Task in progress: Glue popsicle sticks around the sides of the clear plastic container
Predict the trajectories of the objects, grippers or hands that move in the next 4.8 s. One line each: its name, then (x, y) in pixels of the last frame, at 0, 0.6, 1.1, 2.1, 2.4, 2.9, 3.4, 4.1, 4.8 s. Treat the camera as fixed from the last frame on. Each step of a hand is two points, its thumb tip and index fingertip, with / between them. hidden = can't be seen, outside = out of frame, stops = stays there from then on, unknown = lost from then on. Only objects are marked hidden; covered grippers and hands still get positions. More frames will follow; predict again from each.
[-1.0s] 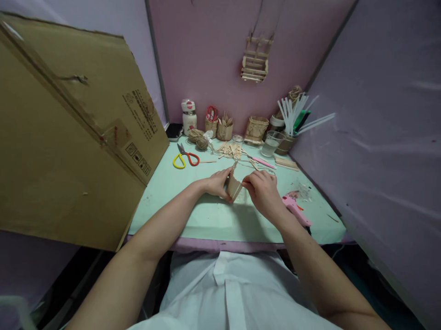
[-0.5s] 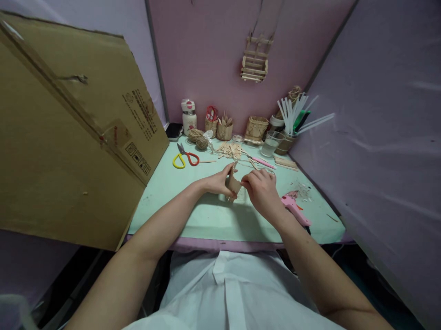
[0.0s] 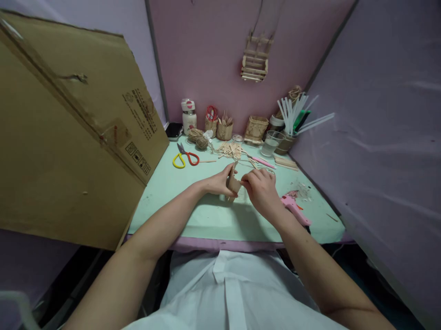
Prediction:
right hand: (241, 180)/(243, 182) (241, 185)/(241, 182) (239, 197)/(250, 173) (238, 194)/(241, 178) (238, 193)/(241, 178) (238, 196)/(244, 175) (239, 192)/(241, 183) (241, 190)/(241, 188) (242, 183)/(241, 188)

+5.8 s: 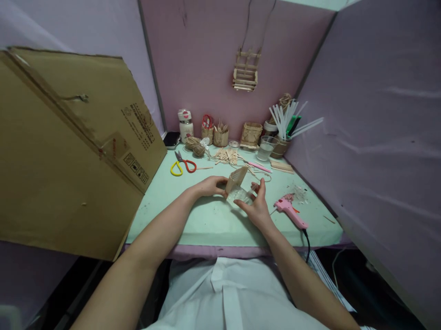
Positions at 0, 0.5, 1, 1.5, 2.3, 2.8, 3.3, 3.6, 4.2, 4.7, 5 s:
left hand: (227, 197)/(233, 184) (225, 194)/(225, 188) (226, 195)/(225, 189) (228, 183)/(222, 186) (233, 176)/(229, 184) (232, 176)/(230, 183) (235, 177)/(229, 186) (221, 170)/(218, 180) (223, 190)/(225, 191) (224, 192)/(225, 192) (223, 195)/(223, 192)

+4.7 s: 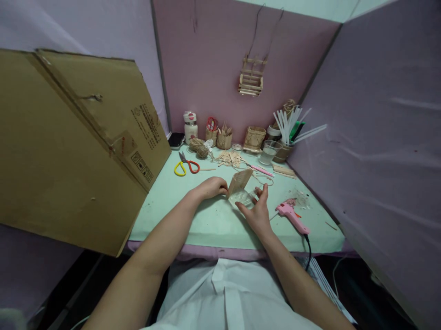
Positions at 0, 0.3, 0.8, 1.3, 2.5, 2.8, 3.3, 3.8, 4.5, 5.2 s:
pink hot glue gun: (291, 214) (291, 214) (291, 214) (291, 214) (291, 214) (291, 214) (291, 214) (287, 210) (304, 208) (249, 224)
wooden popsicle stick: hidden hidden hidden hidden (229, 204) (227, 205) (225, 204) (224, 206) (218, 212) (215, 215)
left hand: (226, 193)/(228, 194) (226, 196)/(225, 193) (221, 184)/(221, 189) (222, 184)/(221, 187) (225, 198)/(222, 193) (222, 199)/(218, 193) (220, 198)/(218, 197) (216, 207)/(214, 205) (210, 214)/(211, 214) (211, 215)/(211, 214)
right hand: (237, 201)/(265, 182) (236, 201)/(265, 182) (300, 170)/(298, 168) (285, 176)/(286, 173) (234, 214)/(233, 218) (234, 212)/(232, 217) (251, 209)/(253, 202) (282, 214)/(289, 216) (303, 216)/(294, 214) (256, 224)/(240, 232)

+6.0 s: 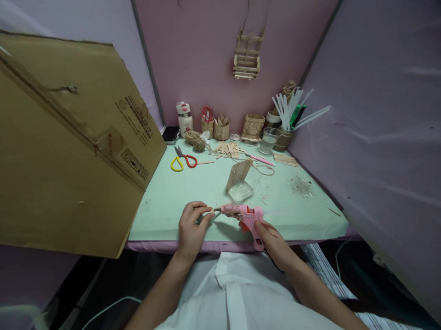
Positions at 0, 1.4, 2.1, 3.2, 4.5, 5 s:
pink hot glue gun: (248, 218) (252, 217) (257, 214) (259, 210) (304, 195) (302, 203)
wooden popsicle stick: (214, 210) (216, 211) (217, 209) (219, 208) (221, 207) (226, 207)
right hand: (254, 220)/(237, 225) (255, 217)/(242, 221) (257, 214)/(247, 222) (258, 211)/(249, 219) (297, 203)/(291, 209) (278, 204)/(281, 202)

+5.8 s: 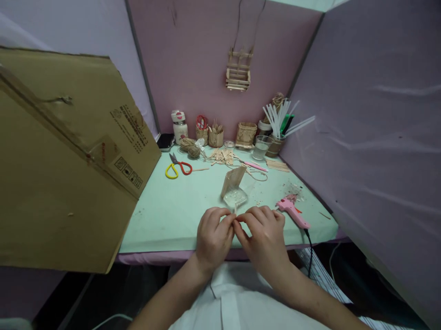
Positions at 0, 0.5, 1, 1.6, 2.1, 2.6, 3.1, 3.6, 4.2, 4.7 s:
wooden popsicle stick: (236, 211) (237, 211) (237, 209) (231, 199) (235, 202) (233, 200) (234, 198) (234, 198) (236, 198) hidden
left hand: (231, 220)/(237, 216) (234, 218)/(240, 215) (217, 201)/(219, 167) (222, 207)/(230, 186) (226, 207)/(230, 196) (228, 210)/(230, 196) (230, 208)/(230, 196) (230, 207)/(230, 196) (231, 210)/(230, 191) (233, 210)/(240, 171)
right hand: (238, 218)/(238, 224) (240, 215)/(241, 223) (251, 205)/(251, 210) (239, 185)/(241, 192) (243, 191)/(245, 198) (241, 189)/(244, 196) (241, 188)/(244, 195) (241, 188)/(243, 193) (244, 194)/(243, 186) (238, 202)/(249, 181)

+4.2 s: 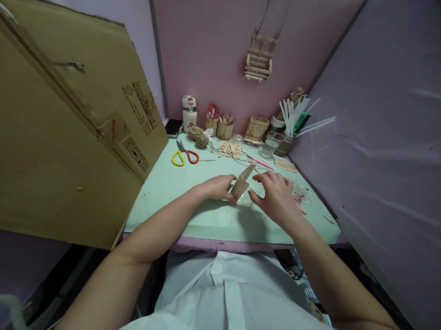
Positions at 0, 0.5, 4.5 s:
left hand: (236, 203)/(236, 184) (239, 203)/(249, 166) unknown
right hand: (252, 188)/(253, 180) (245, 196)/(261, 175) (263, 189)/(274, 175)

